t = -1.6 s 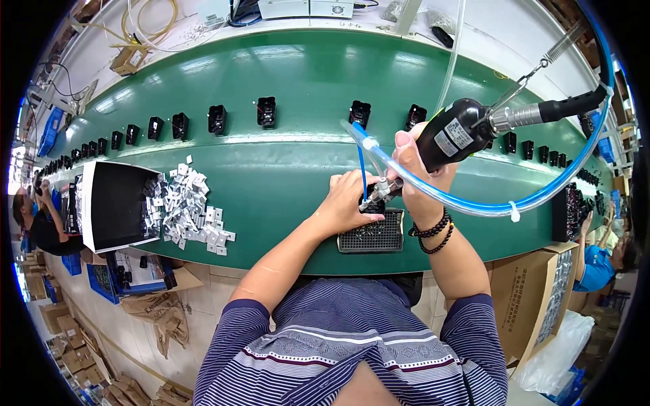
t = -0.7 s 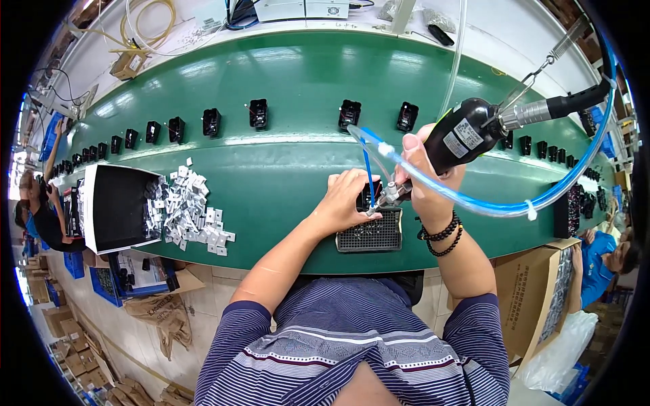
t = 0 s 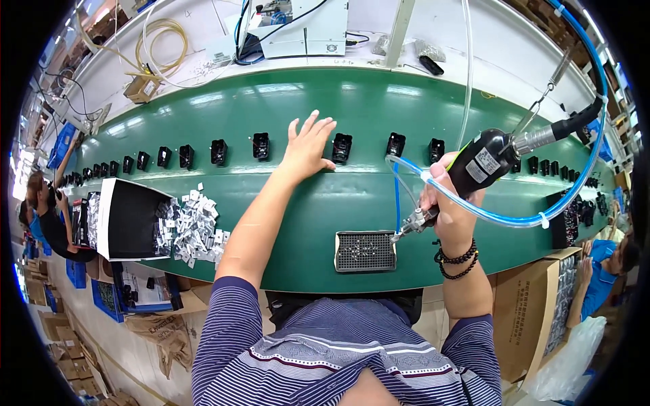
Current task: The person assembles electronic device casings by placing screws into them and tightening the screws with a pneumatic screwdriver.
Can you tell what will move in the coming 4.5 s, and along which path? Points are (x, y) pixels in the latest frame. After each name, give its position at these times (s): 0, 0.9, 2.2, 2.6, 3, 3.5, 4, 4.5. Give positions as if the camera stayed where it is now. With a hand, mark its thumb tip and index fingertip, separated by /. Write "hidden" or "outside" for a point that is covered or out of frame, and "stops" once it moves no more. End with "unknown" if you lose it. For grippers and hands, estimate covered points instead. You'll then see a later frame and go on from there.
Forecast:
black pneumatic screwdriver: (477, 165) (427, 153) (441, 157) (439, 158) (437, 161) (434, 163) (484, 161) (481, 153)
black plastic casing: (341, 148) (362, 217) (366, 216) (366, 216) (365, 216) (367, 215) (340, 148) (324, 147)
black plastic casing: (395, 145) (395, 145) (395, 145) (395, 145) (395, 145) (395, 145) (395, 145) (392, 182)
left hand: (326, 158)/(330, 129) (372, 237)/(373, 204) (371, 236)/(374, 204) unknown
right hand: (434, 167)/(436, 159) (386, 161)/(389, 158) (397, 165)/(401, 162) (397, 167)/(400, 164) (395, 169)/(399, 167) (393, 171)/(396, 167) (448, 169)/(447, 160) (433, 166)/(435, 161)

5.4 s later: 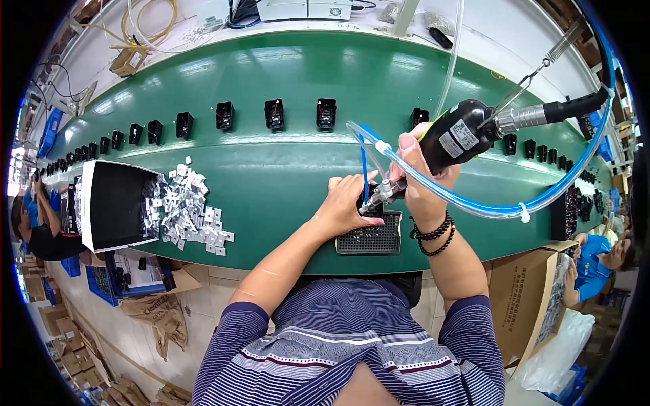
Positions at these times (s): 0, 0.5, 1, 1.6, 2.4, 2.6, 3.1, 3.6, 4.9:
black pneumatic screwdriver: (454, 138) (507, 124) (462, 134) (534, 135) (511, 144) (482, 127) (455, 138) (496, 124) (512, 163)
black plastic casing: (371, 201) (371, 196) (372, 193) (373, 139) (333, 117) stops
black plastic casing: (419, 119) (419, 119) (419, 119) (419, 119) (386, 177) (373, 194) (370, 198) (371, 195) (392, 121)
left hand: (380, 222)/(377, 174) (377, 217)/(375, 171) (377, 214)/(376, 169) (378, 163)/(377, 118) (389, 195)/(388, 158) (375, 215)/(375, 179) (376, 219)/(378, 181) (373, 217)/(377, 182) (391, 141)/(392, 109)
right hand: (402, 142)/(404, 135) (443, 123)/(444, 114) (413, 138)/(415, 136) (482, 133)/(480, 134) (466, 149)/(468, 138) (425, 131)/(429, 119) (404, 138)/(407, 135) (431, 128)/(433, 117) (477, 163)/(481, 159)

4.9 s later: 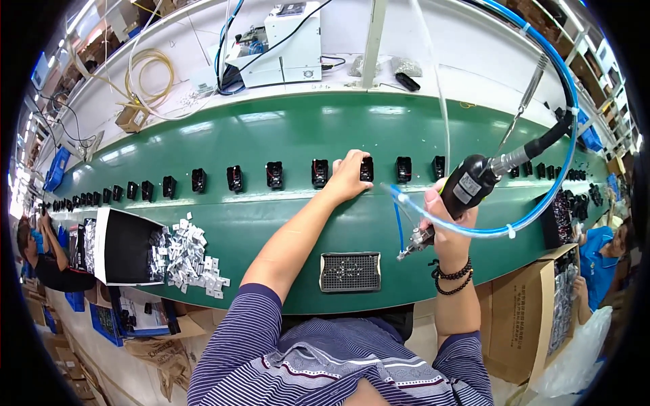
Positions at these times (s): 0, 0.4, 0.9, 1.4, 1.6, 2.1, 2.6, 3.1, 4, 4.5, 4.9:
black pneumatic screwdriver: (465, 188) (479, 195) (443, 167) (408, 175) (403, 178) (441, 155) (415, 178) (412, 174) (503, 192) (485, 184) (407, 166)
black plastic casing: (366, 170) (404, 171) (347, 170) stops
black plastic casing: (403, 170) (403, 170) (355, 232) (334, 242) (334, 242) (337, 241) (339, 241) (336, 246) (395, 172) (379, 165) (379, 165)
black plastic casing: (440, 166) (440, 166) (440, 166) (440, 166) (440, 166) (440, 166) (440, 166) (440, 166) (440, 166) (407, 197) (342, 242)
left hand: (369, 188)/(366, 157) (398, 184)/(402, 154) (361, 250)/(362, 216) (358, 263)/(355, 229) (357, 263)/(354, 229) (355, 263)/(354, 230) (356, 263)/(354, 231) (355, 263)/(353, 230) (400, 181)/(401, 153) (398, 219)/(399, 188) (358, 262)/(357, 227)
right hand: (428, 196)/(433, 191) (442, 203)/(446, 197) (393, 184)/(397, 177) (363, 186)/(367, 180) (359, 191)/(362, 183) (384, 171)/(383, 164) (367, 190)/(372, 186) (373, 185)/(373, 176) (474, 197)/(479, 191) (447, 195)/(451, 187) (363, 180)/(365, 175)

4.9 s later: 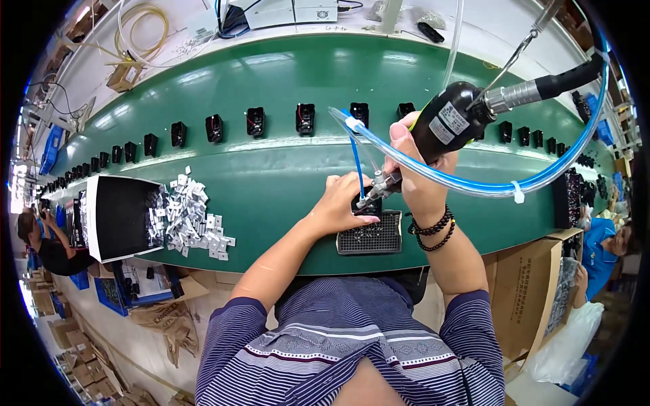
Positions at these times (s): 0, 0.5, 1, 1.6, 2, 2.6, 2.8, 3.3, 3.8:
black pneumatic screwdriver: (447, 124) (445, 135) (505, 118) (459, 142) (541, 127) (558, 170) (548, 167) (491, 130) (455, 136)
black plastic casing: (368, 203) (370, 203) (369, 199) (369, 200) (376, 192) (418, 135) (430, 116) stops
black plastic casing: (499, 129) (499, 129) (499, 129) (499, 129) (499, 129) (499, 129) (488, 127) (392, 183) (368, 200)
left hand: (372, 219)/(374, 181) (375, 220)/(378, 183) (373, 219)/(377, 185) (373, 219)/(377, 185) (383, 207)/(388, 172) (450, 139)/(454, 107) (458, 142)/(464, 115) (381, 211)/(382, 173) (377, 223)/(378, 186)
right hand: (395, 134)/(398, 128) (394, 142)/(398, 136) (432, 127)/(433, 119) (403, 148)/(408, 145) (475, 133)/(475, 125) (527, 166)/(531, 162) (519, 165)/(523, 159) (438, 135)/(445, 126) (404, 140)/(407, 135)

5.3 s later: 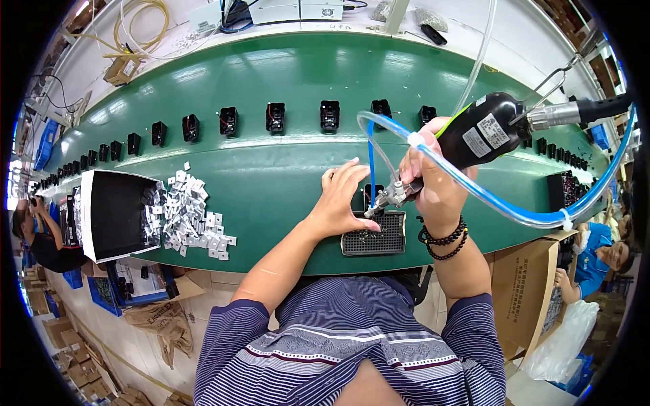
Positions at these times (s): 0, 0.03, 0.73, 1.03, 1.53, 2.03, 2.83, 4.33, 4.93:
black pneumatic screwdriver: (477, 134) (474, 135) (454, 142) (501, 114) (471, 144) (488, 138) (512, 172) (478, 141) (476, 141)
black plastic casing: (374, 199) (374, 199) (370, 202) (367, 200) (371, 200) (372, 199) (470, 131) hidden hidden
black plastic casing: (504, 132) (504, 132) (504, 132) (504, 132) (504, 132) (504, 132) (504, 132) (389, 204) (392, 205)
left hand: (374, 221)/(374, 189) (375, 221)/(374, 187) (376, 221)/(375, 185) (374, 220)/(373, 184) (375, 221)/(373, 186) (374, 220)/(374, 183) (464, 139)/(471, 109) (391, 219)/(390, 184) (391, 219)/(389, 185)
right hand: (420, 139)/(421, 129) (418, 139)/(419, 130) (405, 145)/(406, 142) (431, 125)/(431, 123) (417, 147)/(422, 140) (425, 141)/(430, 132) (481, 185)/(491, 161) (424, 144)/(426, 138) (426, 143)/(428, 136)

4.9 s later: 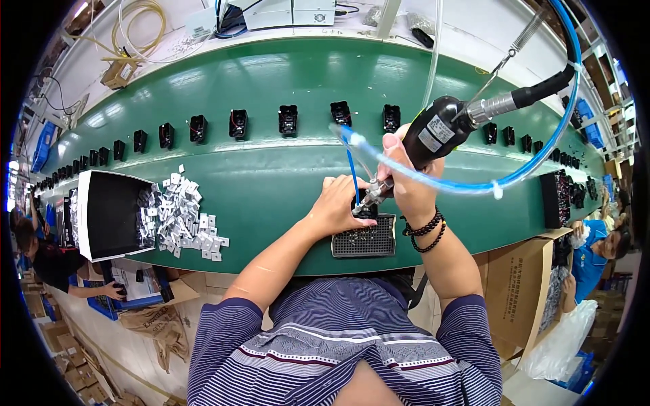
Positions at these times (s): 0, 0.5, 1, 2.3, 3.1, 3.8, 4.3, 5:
black pneumatic screwdriver: (435, 133) (450, 136) (453, 141) (486, 156) (402, 53) stops
black plastic casing: (366, 204) (362, 202) (362, 202) (455, 122) hidden hidden hidden hidden
white cardboard box with black interior: (116, 214) (116, 214) (116, 214) (116, 214) (116, 214) (118, 215) (102, 217) (102, 219)
small square metal plate: hidden hidden hidden hidden hidden (221, 220) (158, 125) (157, 136)
left hand: (370, 221)/(367, 188) (367, 220)/(364, 189) (367, 221)/(364, 190) (448, 142)/(454, 118) (152, 273)/(143, 276) (115, 245)/(121, 226) (102, 239)/(108, 213) (102, 246)/(106, 222)
right hand: (392, 140)/(395, 134) (400, 144)/(403, 139) (400, 147)/(405, 144) (445, 172)/(450, 150) (243, 216)/(231, 205) (231, 216)/(219, 213) (165, 124)/(163, 122) (160, 136)/(162, 133)

